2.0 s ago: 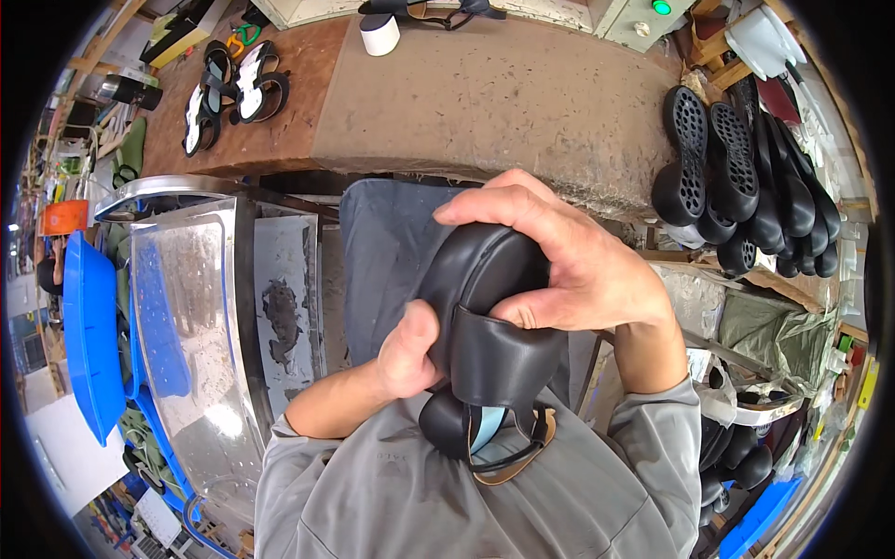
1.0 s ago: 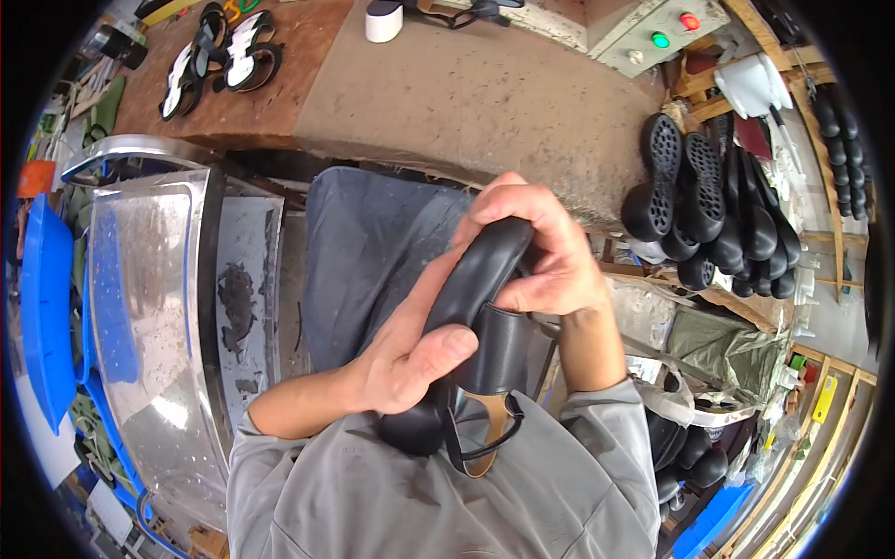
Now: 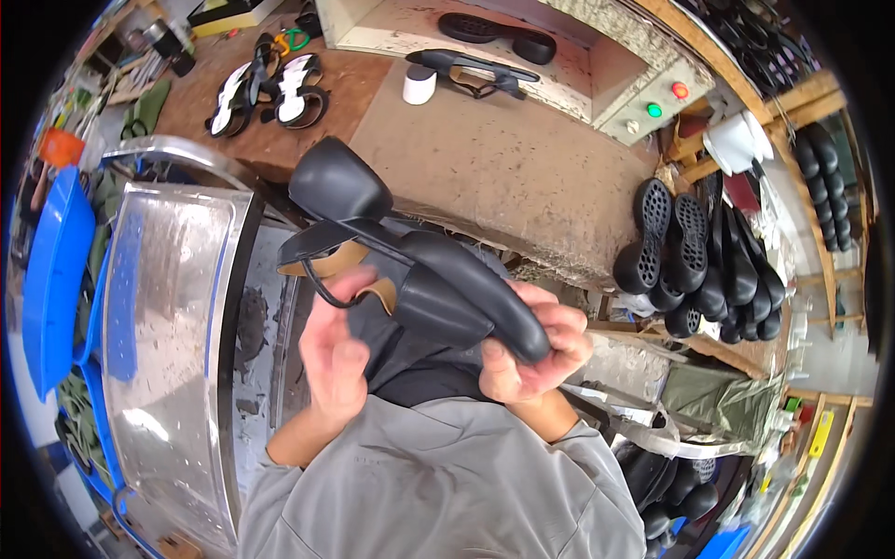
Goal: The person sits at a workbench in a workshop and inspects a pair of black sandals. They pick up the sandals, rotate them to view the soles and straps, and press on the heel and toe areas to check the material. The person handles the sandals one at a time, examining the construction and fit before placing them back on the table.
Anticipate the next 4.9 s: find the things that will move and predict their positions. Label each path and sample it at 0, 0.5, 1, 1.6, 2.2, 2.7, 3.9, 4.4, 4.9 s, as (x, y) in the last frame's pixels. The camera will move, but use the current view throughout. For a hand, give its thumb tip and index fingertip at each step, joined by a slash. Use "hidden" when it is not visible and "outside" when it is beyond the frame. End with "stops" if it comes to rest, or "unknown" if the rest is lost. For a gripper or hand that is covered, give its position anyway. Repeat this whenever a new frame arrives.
black block-heel sandal: (413, 266) (352, 285) (308, 336) (341, 435) (320, 392) (437, 371) (439, 357) (436, 368) (428, 371)
left hand: (333, 343)/(349, 286) (324, 343)/(386, 228) (361, 423)/(327, 328) (396, 482)/(373, 447) (337, 421)/(316, 385) (380, 320)/(402, 282) (403, 343)/(460, 279) (393, 387)/(395, 323) (382, 385)/(386, 330)
right hand: (477, 335)/(551, 331) (444, 357)/(512, 332) (432, 433)/(436, 375) (422, 470)/(425, 469) (404, 433)/(392, 425) (484, 271)/(460, 231) (444, 380)/(465, 376) (434, 400)/(457, 393) (419, 403)/(452, 395)

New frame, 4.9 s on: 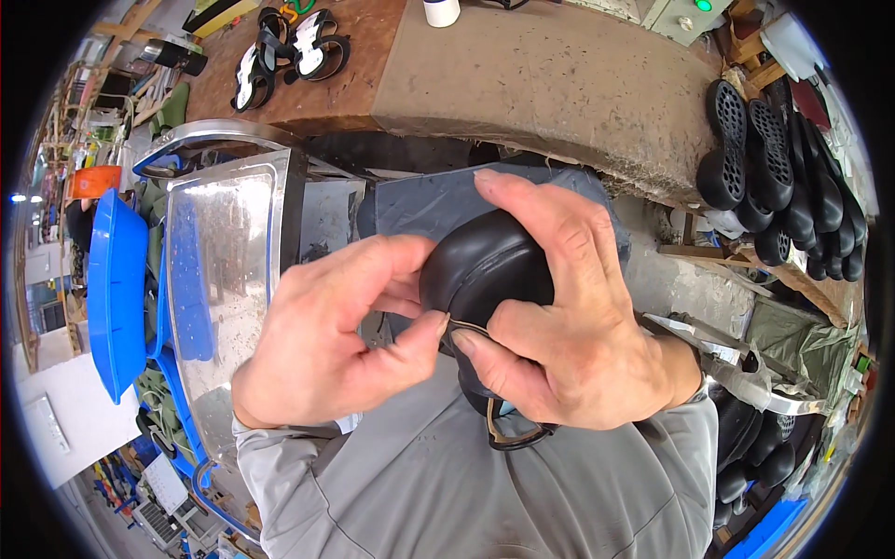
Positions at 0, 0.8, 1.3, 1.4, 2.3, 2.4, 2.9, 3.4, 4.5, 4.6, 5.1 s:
black block-heel sandal: (489, 300) (506, 295) (500, 283) (494, 277) (512, 249) (517, 250) (515, 271) (515, 288) (394, 226) (402, 214) (405, 222)
left hand: (433, 322)/(432, 253) (424, 275)/(504, 212) (454, 256)/(541, 210) (460, 262)/(542, 213) (568, 328)/(524, 181) (567, 329)/(526, 181) (533, 306)/(540, 190) (420, 255)/(534, 213) (395, 320)/(403, 213) (416, 277)/(414, 215) (397, 226)/(480, 190)
right hand: (481, 343)/(522, 331) (515, 323)/(533, 237) (527, 301)/(502, 171) (532, 296)/(501, 168) (559, 312)/(522, 160) (558, 312)/(524, 165) (564, 242)/(509, 145) (537, 198)/(504, 143) (566, 372)/(556, 240) (545, 346)/(563, 241) (480, 369)/(534, 238)

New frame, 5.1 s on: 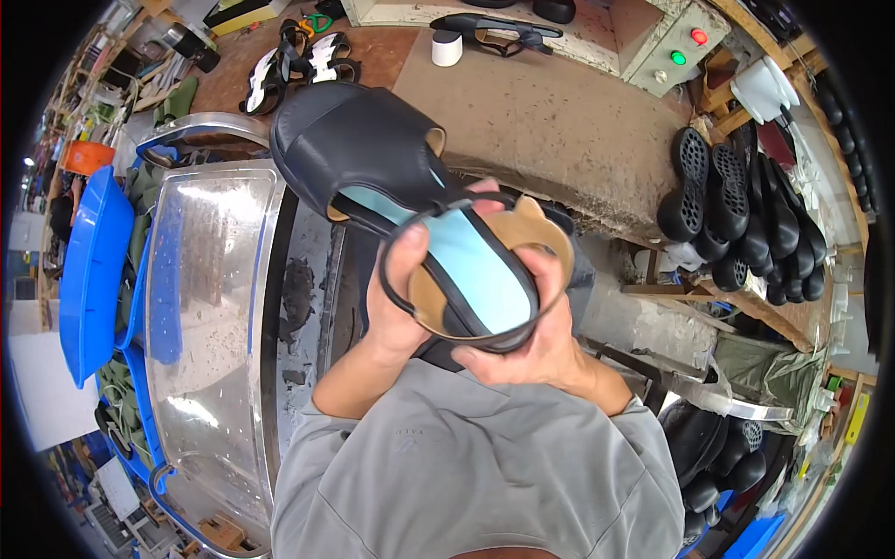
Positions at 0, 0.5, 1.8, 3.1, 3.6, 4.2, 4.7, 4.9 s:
black block-heel sandal: (420, 217) (407, 242) (275, 255) (178, 198) stops
black sandal upper with blue insole: (496, 32) (496, 32) (496, 32) (496, 32) (496, 32) (486, 9) (466, 201) (472, 223)
black sandal upper with blue insole: (330, 59) (330, 59) (330, 59) (330, 59) (343, 24) (595, 22) (488, 36) (495, 32)
left hand: (412, 220)/(476, 203) (348, 244)/(450, 203) (336, 282)/(312, 239) (304, 73)/(278, 91) (289, 89)/(281, 91) outside (443, 157)/(439, 144) (461, 186)/(467, 181)
right hand: (462, 362)/(514, 247) (457, 358)/(537, 236) (368, 326)/(357, 246) (382, 97)/(381, 81) (388, 30)/(387, 15) (640, 73)/(640, 65) (541, 44)/(537, 37) (556, 44)/(546, 29)

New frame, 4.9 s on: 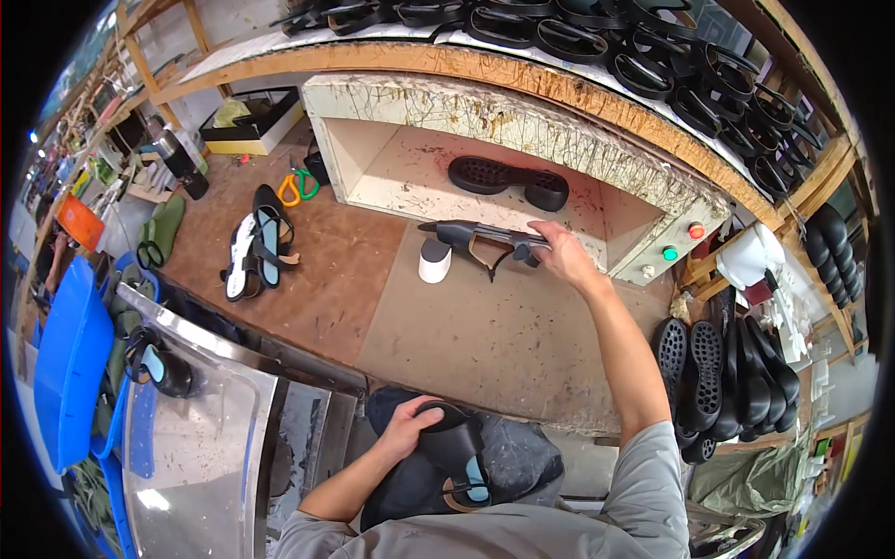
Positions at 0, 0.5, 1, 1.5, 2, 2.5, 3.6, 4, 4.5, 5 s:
black sandal upper with blue insole: (450, 447) (441, 449) (436, 448) (442, 451) (440, 449) (440, 455) (444, 456) (533, 447) (590, 471) (492, 478)
black honeycomb sandal sole: (508, 182) (501, 181) (453, 336) (477, 347) (477, 347) (477, 347) (477, 347) (467, 337) (486, 375) (473, 411)
black honeycomb sandal sole: (670, 370) (670, 370) (670, 370) (670, 370) (660, 376) (615, 287) (516, 217) (516, 217) (516, 217) hidden
left hand: (440, 415)/(447, 407) (426, 420)/(438, 411) (418, 409)/(428, 401) (418, 411)/(429, 403) (421, 413)/(434, 405) (415, 419)/(431, 409) (416, 402)/(433, 385) (420, 337)/(382, 319) (449, 339)/(432, 312) (457, 418)/(467, 387)
right hand: (544, 248)/(535, 227) (521, 198)/(537, 157) (490, 357)/(517, 329) (696, 376)/(710, 371) (661, 377)/(668, 373) (626, 297)/(634, 269) (464, 484)/(441, 478) (552, 473)/(532, 449) (613, 468)/(578, 454) (507, 484)/(498, 468)

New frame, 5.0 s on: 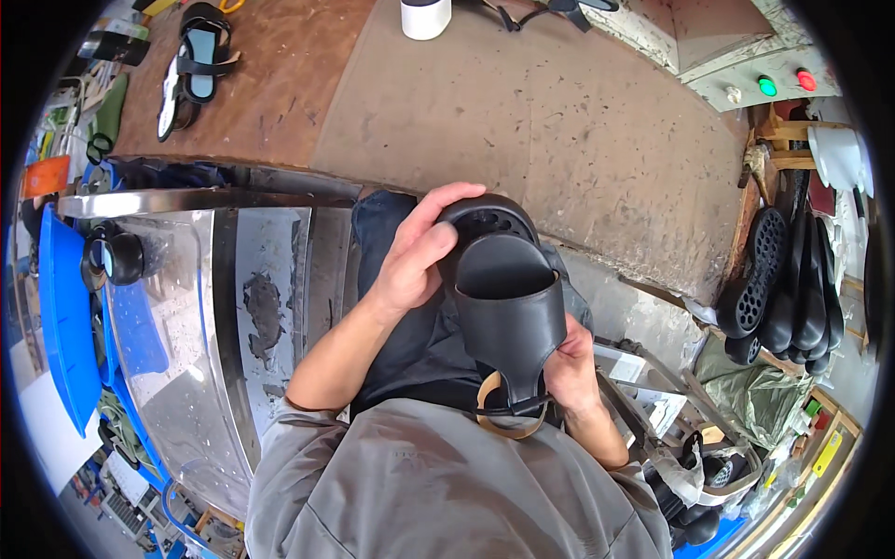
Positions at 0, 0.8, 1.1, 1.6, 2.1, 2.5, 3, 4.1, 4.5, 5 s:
black sandal upper with blue insole: (509, 319) (512, 323) (511, 323) (511, 338) (515, 350) (516, 352) (505, 367) (570, 380) (537, 405) (488, 402)
black honeycomb sandal sole: (487, 224) (492, 264) (492, 265) (489, 289) (483, 298) (480, 303) (487, 310) (546, 331) (513, 341) (456, 313)
left hand: (459, 235)/(478, 186) (488, 289)/(492, 214) (487, 288)/(491, 218) (490, 306)/(491, 236) (492, 315)/(492, 250) (510, 306)/(531, 254) (497, 327)/(519, 281) (539, 367)/(516, 321) (532, 388)/(522, 291) (434, 381)/(426, 315)
right hand: (528, 338)/(518, 314) (526, 345)/(523, 323) (527, 345)/(521, 323) (525, 359)/(521, 338) (522, 362)/(517, 336) (515, 365)/(508, 340) (516, 376)/(502, 347) (564, 375)/(562, 346) (528, 393)/(535, 364) (572, 423)/(552, 373)

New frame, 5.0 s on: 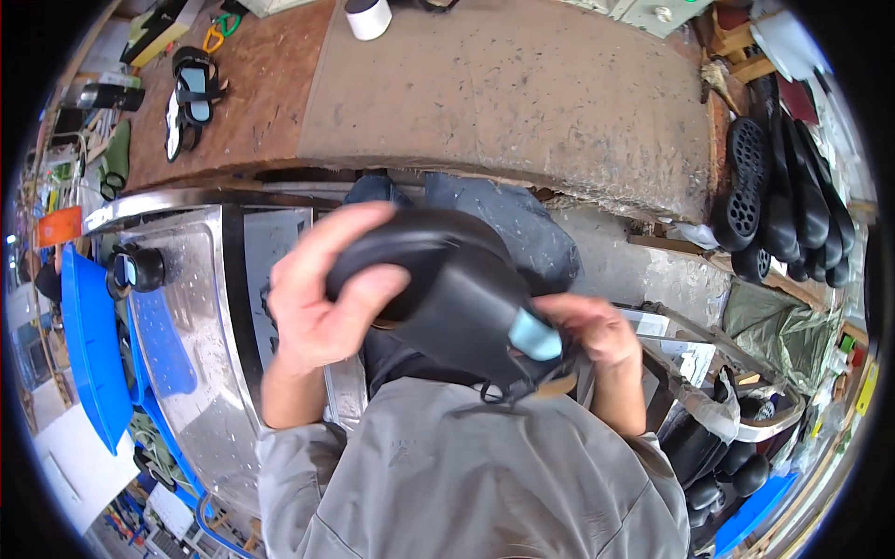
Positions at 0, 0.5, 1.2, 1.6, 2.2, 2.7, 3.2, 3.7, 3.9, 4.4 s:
black sandal upper with blue insole: (461, 314) (525, 320) (488, 353) (494, 354) (489, 359) (485, 361) (484, 402) (505, 401) (499, 415) (462, 422)
black honeycomb sandal sole: (427, 245) (452, 258) (432, 324) (437, 328) (435, 335) (446, 337) (449, 311) (485, 306) (478, 320) (440, 329)
left hand: (393, 280)/(375, 217) (359, 236)/(466, 200) (373, 343)/(434, 258) (381, 360)/(438, 262) (431, 387)/(429, 268) (487, 389)/(436, 294) (470, 388)/(467, 238) (437, 380)/(473, 232) (450, 397)/(467, 246) (383, 394)/(419, 240)
right hand: (567, 344)/(537, 296) (501, 316)/(489, 277) (471, 375)/(500, 312) (474, 382)/(502, 313) (476, 392)/(498, 318) (478, 387)/(497, 318) (510, 386)/(523, 193) (497, 397)/(514, 212) (486, 407)/(506, 235) (448, 414)/(444, 263)

